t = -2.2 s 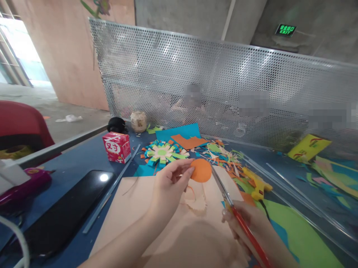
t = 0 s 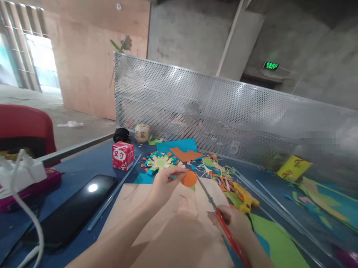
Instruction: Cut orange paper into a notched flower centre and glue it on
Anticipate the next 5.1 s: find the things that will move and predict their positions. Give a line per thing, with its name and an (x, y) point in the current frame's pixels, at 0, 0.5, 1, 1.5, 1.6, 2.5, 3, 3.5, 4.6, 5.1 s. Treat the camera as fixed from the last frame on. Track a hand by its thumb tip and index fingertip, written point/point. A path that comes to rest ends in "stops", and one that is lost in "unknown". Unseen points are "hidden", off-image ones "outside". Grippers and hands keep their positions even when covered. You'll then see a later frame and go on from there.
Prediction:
orange paper circle: (189, 179) (188, 179) (185, 174) (184, 172) (185, 174) (196, 190) (198, 191) (197, 190) (195, 188) (193, 186)
scissors with red and yellow handles: (216, 210) (216, 212) (215, 214) (220, 226) (217, 227) (224, 224) (225, 223) (224, 222) hidden (222, 222)
left hand: (185, 175)/(188, 173) (183, 172)/(187, 169) (184, 170)/(187, 163) (183, 168)/(180, 154) (184, 170)/(182, 156) (197, 187)/(193, 177) (199, 189)/(194, 179) (197, 187)/(193, 178) (196, 184)/(192, 176) (194, 180)/(191, 171)

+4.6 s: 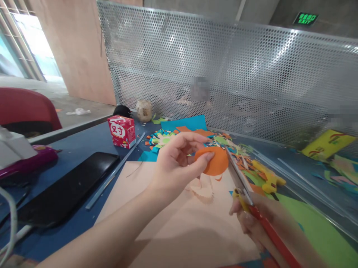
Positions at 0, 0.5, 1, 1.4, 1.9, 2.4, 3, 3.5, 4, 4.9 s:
orange paper circle: (213, 160) (210, 157) (209, 157) (210, 160) (207, 155) (207, 157) (207, 158) (207, 159) (197, 150) (193, 157)
scissors with red and yellow handles: hidden (248, 203) (247, 202) (246, 201) (246, 201) (246, 201) (244, 201) (242, 199) (248, 179) (253, 136)
left hand: (214, 155)/(209, 144) (211, 149)/(205, 138) (210, 149)/(204, 138) (211, 151)/(205, 136) (206, 145)/(200, 135) (208, 146)/(200, 135) (209, 148)/(202, 136) (208, 147)/(202, 136) (197, 140)/(192, 137) (196, 149)/(191, 148)

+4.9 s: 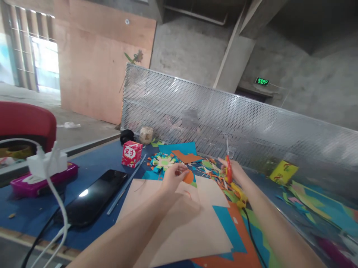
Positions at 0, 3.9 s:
orange paper circle: (187, 176) (190, 201)
scissors with red and yellow handles: (228, 162) (192, 186)
left hand: (190, 170)/(186, 169) (236, 262)/(219, 263)
right hand: (216, 161)/(216, 163) (192, 186)/(190, 183)

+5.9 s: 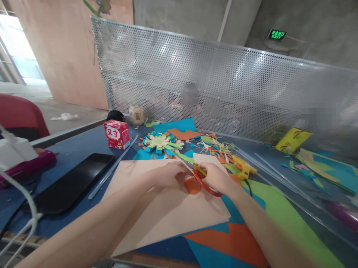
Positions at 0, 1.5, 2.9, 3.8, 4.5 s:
orange paper circle: (192, 185) hidden (194, 162) (199, 158) (200, 158)
scissors with red and yellow handles: (196, 171) (203, 166) (208, 156) (214, 153) (216, 153)
right hand: (199, 179)/(196, 175) (198, 177)/(200, 170) (195, 164)/(201, 156) (196, 162)/(204, 155) (199, 162)/(206, 155)

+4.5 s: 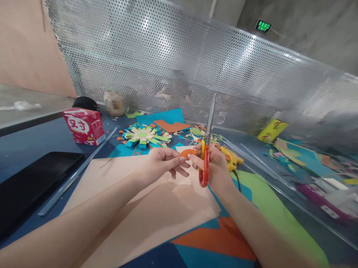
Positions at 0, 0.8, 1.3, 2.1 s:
orange paper circle: (189, 153) (181, 157) (182, 156) (184, 152)
left hand: (189, 158)/(185, 164) (188, 162)/(184, 165) (184, 161)/(180, 167) (184, 152)/(181, 157)

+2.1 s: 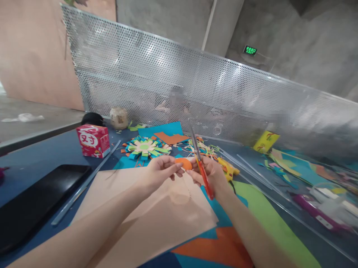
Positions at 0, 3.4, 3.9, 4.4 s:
orange paper circle: (183, 164) (164, 147) stops
scissors with red and yellow handles: (200, 162) hidden (194, 179) (194, 180)
left hand: (184, 164)/(181, 169) (167, 149)/(157, 156) stops

